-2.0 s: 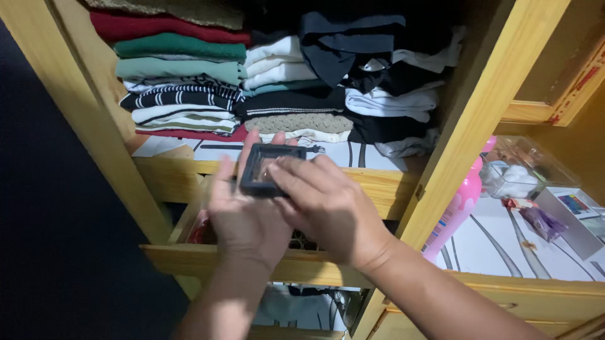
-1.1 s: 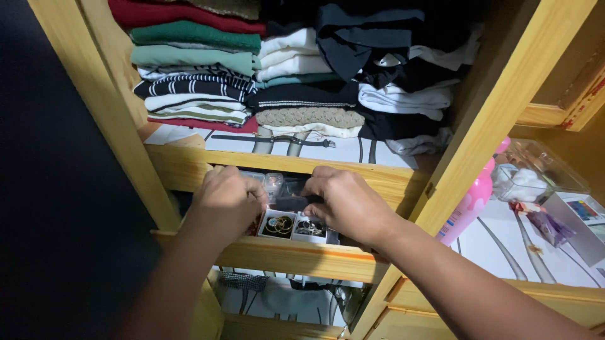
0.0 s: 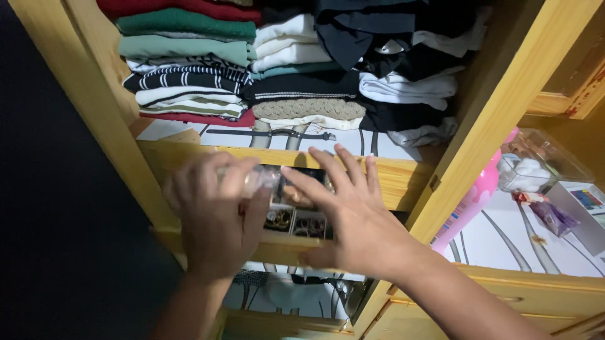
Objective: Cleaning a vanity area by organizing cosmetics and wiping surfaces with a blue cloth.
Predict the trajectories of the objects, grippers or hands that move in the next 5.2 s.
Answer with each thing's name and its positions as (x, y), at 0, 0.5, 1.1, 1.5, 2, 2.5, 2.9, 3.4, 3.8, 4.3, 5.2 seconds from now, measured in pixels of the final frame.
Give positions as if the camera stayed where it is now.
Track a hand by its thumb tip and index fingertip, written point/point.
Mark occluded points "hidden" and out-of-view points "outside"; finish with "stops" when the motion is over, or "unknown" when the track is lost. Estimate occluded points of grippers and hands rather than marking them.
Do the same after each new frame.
wooden jewelry drawer: (279, 248) (294, 194) (298, 179) (305, 186) stops
left hand: (267, 187)/(253, 164) (299, 197)/(284, 132) (298, 184)/(278, 133) (310, 190)/(305, 155) (536, 280)/(547, 257) (551, 251)/(550, 242) (511, 213)/(506, 199) (545, 209)/(532, 216) outside unknown
right hand: (307, 265)/(285, 168) (313, 199)/(332, 142) (315, 183)/(332, 150) (331, 192)/(335, 153) (545, 268)/(546, 236) (528, 249)/(510, 232) (509, 218)/(505, 194) (547, 197)/(551, 218) outside unknown

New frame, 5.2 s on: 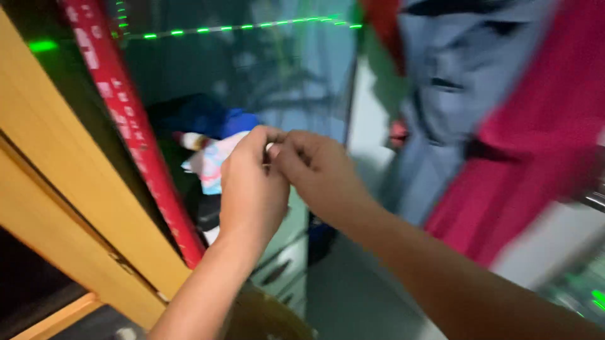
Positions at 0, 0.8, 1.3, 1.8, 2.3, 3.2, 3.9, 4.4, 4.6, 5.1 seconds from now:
blue cloth: (236, 123) (220, 121) (277, 88) (248, 254) hidden hidden hidden hidden hidden outside
left hand: (281, 149)/(287, 145) (261, 144)/(256, 143) (262, 146)/(259, 134) (175, 219)/(185, 208) unknown
right hand: (275, 152)/(280, 169) (234, 140)/(230, 131) (286, 52)/(277, 62) (183, 191)/(174, 215) unknown

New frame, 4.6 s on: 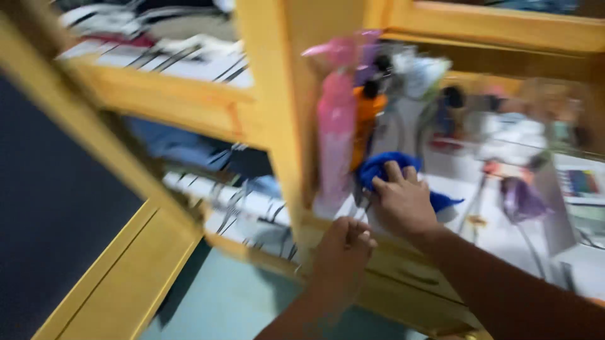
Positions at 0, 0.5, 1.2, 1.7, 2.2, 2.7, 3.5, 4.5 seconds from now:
blue cloth: (397, 175) (468, 220) (435, 200) (429, 193) (412, 173) (400, 166) (433, 183) (526, 273)
left hand: (368, 233)/(368, 229) (379, 214)/(388, 214) (396, 195)/(396, 179) (411, 189)/(407, 171) (395, 194)/(387, 172) (388, 201)/(378, 172) (399, 200)/(389, 171) (511, 206)/(517, 185)
right hand: (369, 195)/(378, 187) (440, 210)/(450, 208) (405, 202)/(413, 194) (401, 205)/(403, 189) (394, 181)/(399, 174) (381, 176)/(384, 168) (406, 190)/(415, 185) (453, 251)/(452, 237)

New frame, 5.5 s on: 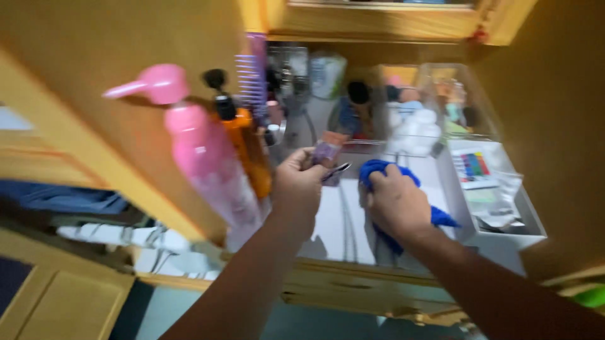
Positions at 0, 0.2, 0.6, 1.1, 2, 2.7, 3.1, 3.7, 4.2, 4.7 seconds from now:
blue cloth: (397, 189) (377, 200) (370, 200) (317, 284) hidden hidden hidden hidden hidden hidden
folded purple and orange banknotes: (329, 154) (330, 161) (329, 165) (263, 203) hidden hidden hidden hidden hidden hidden
left hand: (329, 159)/(329, 154) (324, 168)/(328, 162) (331, 182)/(336, 171) (256, 207)/(273, 200) unknown
right hand: (367, 200)/(373, 191) (355, 215)/(360, 206) (330, 198)/(337, 189) (282, 242)/(277, 250) unknown

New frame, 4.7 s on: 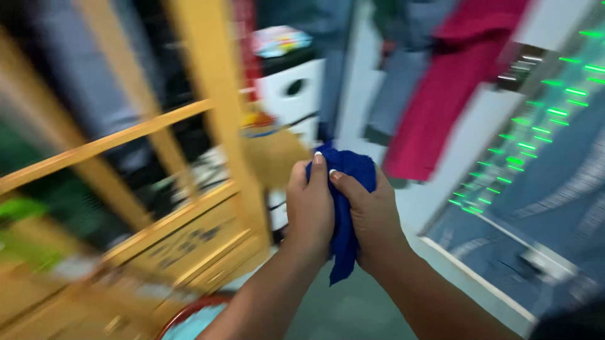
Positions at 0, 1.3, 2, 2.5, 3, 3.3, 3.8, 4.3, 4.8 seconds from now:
blue cloth: (342, 208) (552, 86) (571, 62) (519, 75) (489, 64) (460, 55) (424, 33) (412, 20) (404, 30)
white door with metal knob: (444, 142) (521, 74) (536, 34) (458, 39) (266, 90) stops
left hand: (314, 154)/(326, 164) (525, 62)/(502, 54) (492, 61)/(488, 72) (475, 120)/(446, 118) (476, 48)/(479, 55) (448, 39)/(448, 48) (417, 19)/(413, 26) (407, 8)/(400, 16) (408, 9)/(405, 16)
right hand: (334, 173)/(337, 165) (560, 73)/(563, 66) (576, 50)/(572, 51) (525, 60)/(517, 59) (497, 43)/(490, 46) (471, 34)/(462, 39) (433, 16)/(425, 23) (416, 1)/(411, 10) (402, 21)/(397, 27)

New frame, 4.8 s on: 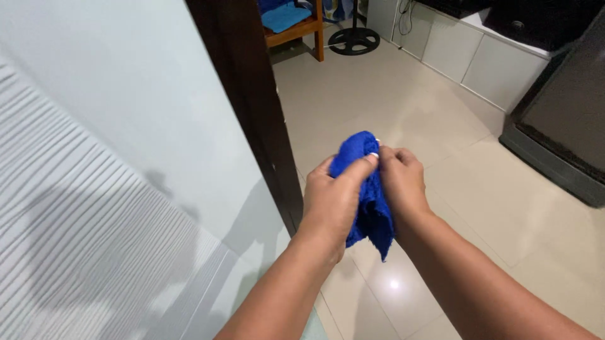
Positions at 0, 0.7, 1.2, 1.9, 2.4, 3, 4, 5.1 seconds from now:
blue cloth: (369, 194) (363, 170) (374, 107) (355, 114) (291, 232) outside hidden hidden
left hand: (371, 156)/(371, 162) (362, 127)/(363, 123) (351, 72)/(352, 81) (317, 77)/(315, 88) (195, 185)/(215, 185) unknown
right hand: (382, 144)/(369, 154) (367, 96)/(364, 121) (352, 71)/(354, 83) (335, 90)/(327, 111) (224, 183)/(228, 231) unknown

